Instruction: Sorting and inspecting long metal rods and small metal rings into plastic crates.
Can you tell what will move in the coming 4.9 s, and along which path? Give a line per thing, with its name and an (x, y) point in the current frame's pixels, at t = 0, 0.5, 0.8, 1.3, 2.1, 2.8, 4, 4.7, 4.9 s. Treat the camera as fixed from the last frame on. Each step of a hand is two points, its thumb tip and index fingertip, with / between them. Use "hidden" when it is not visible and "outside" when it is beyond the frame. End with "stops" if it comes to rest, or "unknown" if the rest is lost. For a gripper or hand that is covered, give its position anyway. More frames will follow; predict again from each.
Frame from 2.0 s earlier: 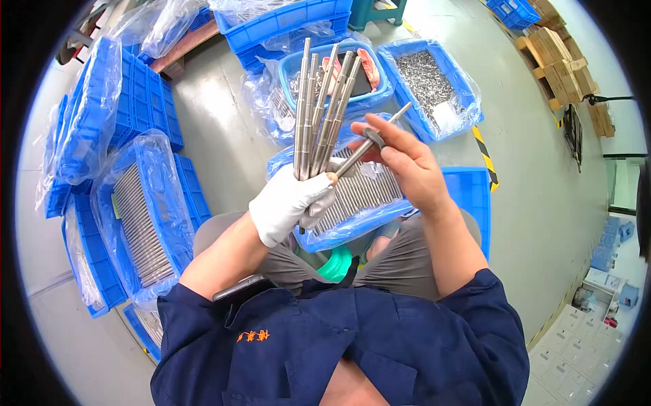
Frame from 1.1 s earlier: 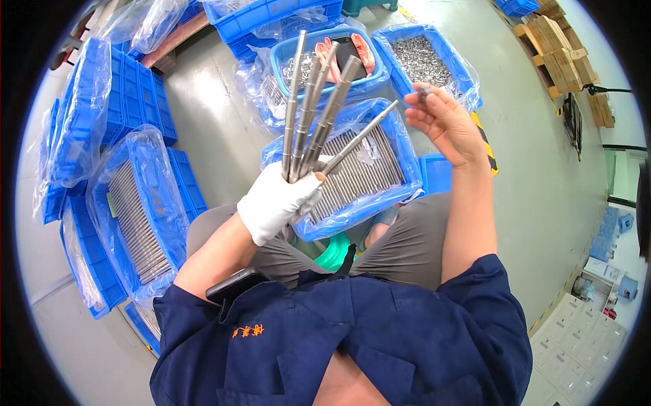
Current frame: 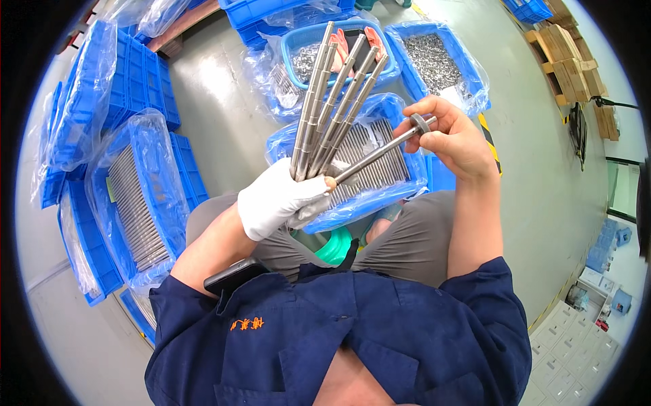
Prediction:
bundle of steel rods: (325, 137) (331, 134) (346, 148) (327, 140) (357, 149) (340, 148) (338, 147) (331, 149) (329, 149)
metal ring gauge: (419, 124) (395, 146) (404, 135) (418, 119) (415, 100) (412, 85) (422, 84) (396, 109) (391, 114)
left hand: (339, 176)/(341, 180) (348, 176)/(353, 182) (339, 176)/(339, 165) (342, 179)/(351, 183) (344, 179)/(347, 164) (346, 180)/(348, 161) (348, 187)/(351, 165) (332, 177)/(333, 170) (329, 178)/(333, 170)
right hand: (422, 140)/(407, 112) (398, 167)/(382, 131) (378, 139)/(371, 135) (424, 131)/(404, 105) (383, 141)/(377, 126) (428, 88)/(404, 70) (433, 90)/(414, 73) (396, 112)/(381, 103) (391, 111)/(377, 101)

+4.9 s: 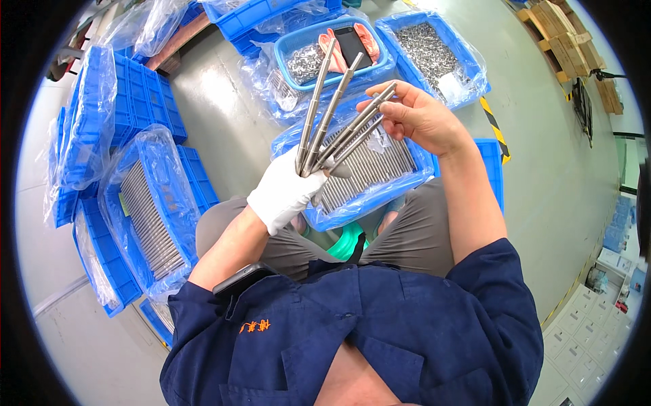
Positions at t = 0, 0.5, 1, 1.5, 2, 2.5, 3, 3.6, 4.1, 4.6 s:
bundle of steel rods: (325, 144) (322, 139) (316, 142) (326, 144) (326, 143) (323, 145) (316, 145) (326, 142) (331, 145) (316, 135)
metal ring gauge: (382, 104) (354, 121) (348, 123) (394, 83) (355, 125) (393, 83) (371, 104) (403, 72) (388, 78) (406, 71)
left hand: (328, 172)/(331, 164) (328, 168)/(330, 151) (321, 173)/(325, 162) (326, 172)/(333, 159) (328, 174)/(335, 155) (331, 173)/(332, 153) (333, 174)/(331, 132) (328, 180)/(330, 165) (339, 190)/(340, 171) (333, 163)/(327, 149)
right hand: (382, 100)/(368, 93) (358, 132)/(342, 112) (354, 127)/(342, 114) (395, 90)/(378, 72) (358, 137)/(344, 118) (393, 90)/(380, 77) (363, 120)/(363, 94) (398, 86)/(392, 60) (386, 87)/(376, 69) (406, 79)/(395, 63)

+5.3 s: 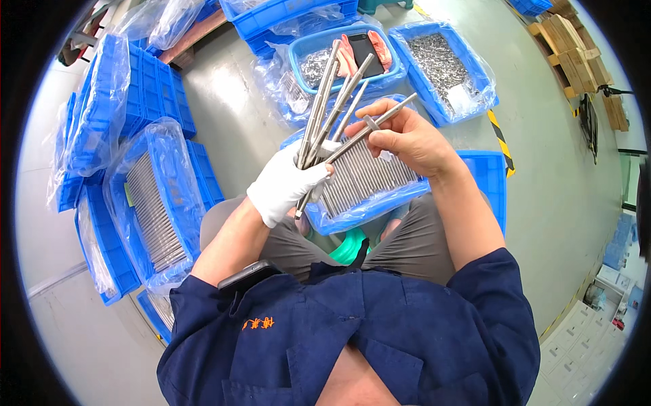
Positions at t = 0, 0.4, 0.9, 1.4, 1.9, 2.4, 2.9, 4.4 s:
bundle of steel rods: (320, 137) (331, 140) (333, 142) (329, 148) (334, 148) (335, 148) (330, 138) (316, 152)
metal ring gauge: (371, 124) (369, 120) (419, 81) (389, 108) (362, 135) (382, 113) (400, 96) (400, 98)
left hand: (337, 167)/(334, 150) (337, 179)/(344, 167) (335, 183)/(343, 177) (330, 178)/(340, 175) (329, 179)/(340, 176) (325, 177)/(334, 172) (314, 163)/(320, 157) (320, 189)/(327, 186)
right hand: (372, 138)/(361, 117) (370, 128)/(360, 115) (423, 82)/(410, 74) (390, 121)/(377, 99) (361, 148)/(351, 129) (383, 122)/(374, 103) (400, 99)/(389, 90) (403, 101)/(391, 94)

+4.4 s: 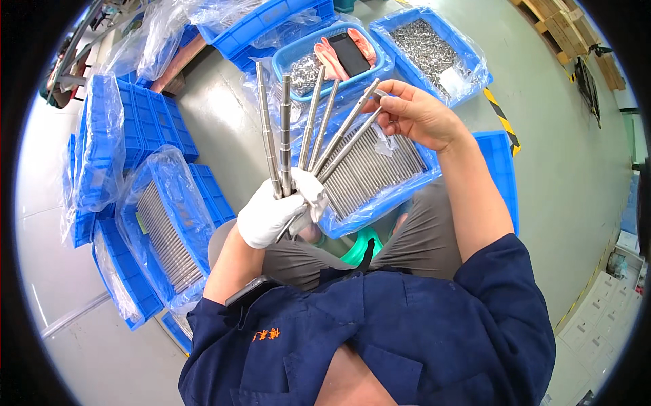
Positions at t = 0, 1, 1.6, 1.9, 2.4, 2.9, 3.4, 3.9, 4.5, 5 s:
bundle of steel rods: (303, 162) (312, 168) (334, 183) (327, 179) (351, 161) (333, 125) (283, 123) (295, 129) stops
metal ring gauge: (381, 93) hidden hidden hidden hidden hidden hidden (380, 68) (346, 104) (350, 111)
left hand: (312, 199)/(319, 194) (324, 206)/(332, 198) (319, 197)/(341, 178) (326, 205)/(341, 194) (286, 182)/(334, 175) (338, 183)/(362, 190) (301, 153)/(309, 162) (306, 158)/(315, 160) stops
right hand: (385, 96)/(372, 91) (325, 140)/(316, 144) (340, 131)/(350, 150) (320, 150)/(322, 155) (349, 118)/(350, 131) (318, 118)/(318, 122) (360, 148)/(329, 146) (376, 74)/(363, 55) (348, 108)/(338, 85) (357, 123)/(338, 103)

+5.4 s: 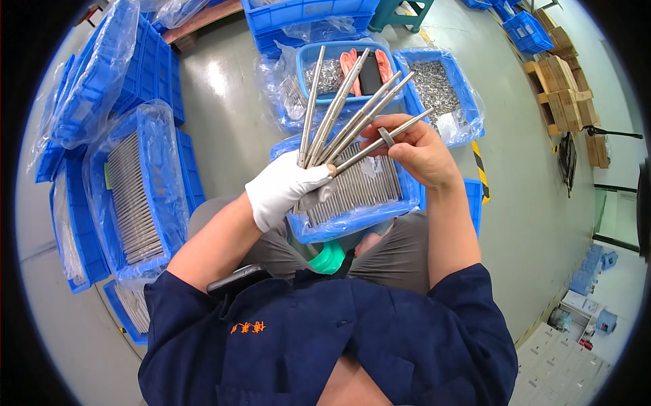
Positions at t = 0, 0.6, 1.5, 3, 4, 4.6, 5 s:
bundle of steel rods: (333, 137) (326, 131) (321, 129) (338, 149) (336, 146) (353, 170) (350, 168)
metal ring gauge: (387, 137) (436, 105) (404, 116) (408, 120) (409, 120) (413, 124) (414, 127)
left hand: (336, 167)/(332, 172) (323, 157)/(320, 159) (323, 150)/(319, 154) (327, 169)/(319, 178) (331, 159)/(320, 174) (341, 185)/(333, 197) (338, 186)/(331, 202)
right hand: (389, 147)/(377, 123) (444, 103)/(433, 94) (406, 121)/(395, 108) (408, 131)/(401, 110) (419, 120)/(407, 108) (419, 129)/(407, 112) (413, 136)/(405, 117)

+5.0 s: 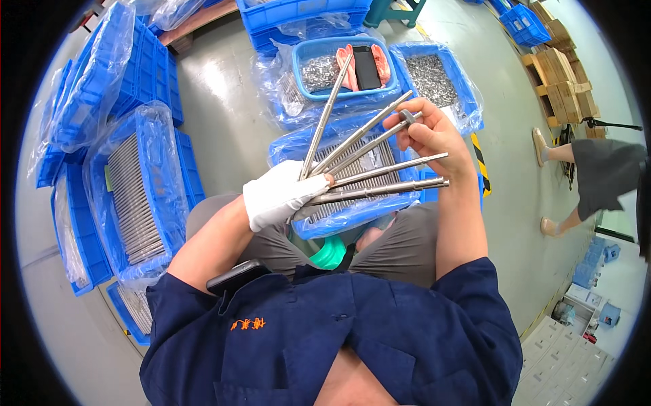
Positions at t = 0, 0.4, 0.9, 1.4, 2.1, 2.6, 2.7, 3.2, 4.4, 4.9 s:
bundle of steel rods: (346, 160) (345, 160) (340, 158) (335, 150) (357, 196) (356, 210) (360, 208) (366, 212) (137, 196) (144, 175)
metal ring gauge: (409, 118) (379, 133) (406, 102) (374, 117) (406, 92) (399, 136) (398, 135) (426, 105) hidden hidden
left hand: (334, 179)/(328, 195) (336, 174)/(331, 194) (325, 170)/(317, 171) (322, 159)/(309, 162) (345, 215)/(330, 221) (348, 224)/(327, 232) (347, 223)/(326, 229) (360, 227)/(337, 240) (123, 210)/(124, 203) (138, 181)/(137, 173)
right hand: (408, 126)/(399, 108) (380, 145)/(373, 127) (411, 104)/(397, 93) (368, 128)/(361, 114) (414, 94)/(397, 81) (399, 149)/(389, 125) (400, 148)/(389, 124) (439, 104)/(426, 93) (462, 117)/(454, 116) (456, 116)/(449, 115)

